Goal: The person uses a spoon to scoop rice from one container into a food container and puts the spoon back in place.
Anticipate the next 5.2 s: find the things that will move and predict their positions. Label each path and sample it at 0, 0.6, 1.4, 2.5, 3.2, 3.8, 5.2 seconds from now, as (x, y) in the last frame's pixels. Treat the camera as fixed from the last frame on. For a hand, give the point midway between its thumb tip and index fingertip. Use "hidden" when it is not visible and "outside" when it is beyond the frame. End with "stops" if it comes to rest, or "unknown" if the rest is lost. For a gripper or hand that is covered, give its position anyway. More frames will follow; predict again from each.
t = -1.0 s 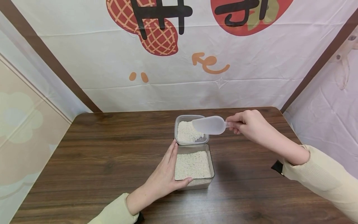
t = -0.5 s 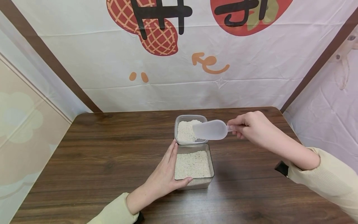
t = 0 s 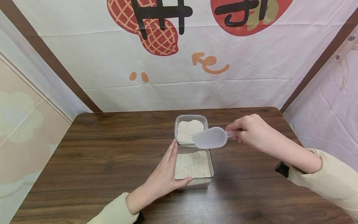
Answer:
translucent plastic scoop: (213, 138) (211, 147) (209, 149) (200, 151) (200, 158) (199, 162) (194, 167)
right hand: (220, 136) (219, 143) (219, 144) (204, 144) (200, 148) (201, 151) (196, 165)

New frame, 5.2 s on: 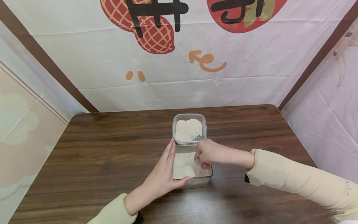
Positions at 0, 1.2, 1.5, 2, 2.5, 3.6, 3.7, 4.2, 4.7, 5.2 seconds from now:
translucent plastic scoop: (191, 166) (190, 165) (191, 163) (193, 161) (194, 158) (198, 152) (199, 150) (199, 143) (200, 136) (204, 130)
right hand: (194, 164) (194, 160) (197, 159) (199, 156) (202, 154) (208, 149) (208, 149) (210, 143) (212, 137) (215, 133)

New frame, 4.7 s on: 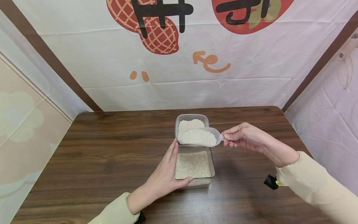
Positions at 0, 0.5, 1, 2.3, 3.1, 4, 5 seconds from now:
translucent plastic scoop: (204, 137) (208, 131) (212, 129) (215, 134) (215, 133) (215, 132) (217, 125)
right hand: (215, 138) (218, 134) (220, 132) (223, 135) (222, 132) (220, 131) (224, 123)

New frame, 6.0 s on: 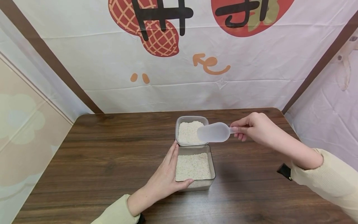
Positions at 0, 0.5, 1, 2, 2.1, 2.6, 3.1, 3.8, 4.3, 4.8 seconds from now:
translucent plastic scoop: (216, 133) (214, 139) (212, 147) (208, 152) (207, 152) (203, 151) (199, 152) (201, 158) (202, 162) (201, 165)
right hand: (224, 130) (222, 136) (220, 143) (219, 149) (217, 151) (209, 150) (202, 149) (202, 149) (204, 150) (208, 151)

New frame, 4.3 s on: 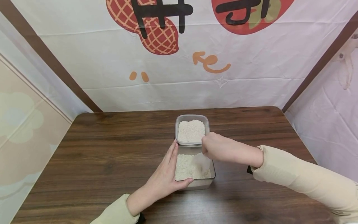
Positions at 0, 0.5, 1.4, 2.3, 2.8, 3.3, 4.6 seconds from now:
translucent plastic scoop: (201, 162) (201, 165) (198, 166) (194, 168) (192, 168) (192, 168) (196, 162)
right hand: (204, 150) (207, 151) (202, 159) (195, 163) (193, 161) (195, 161) (204, 156)

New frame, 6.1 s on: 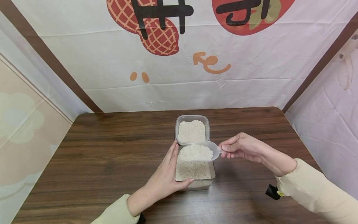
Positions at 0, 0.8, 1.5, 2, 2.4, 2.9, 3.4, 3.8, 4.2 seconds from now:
translucent plastic scoop: (201, 152) (200, 135) (198, 128) (195, 129) (194, 129) (198, 128) (203, 128) (206, 127) (209, 127)
right hand: (212, 149) (211, 136) (207, 130) (204, 129) (202, 128) (205, 128) (208, 128) (212, 127) (214, 126)

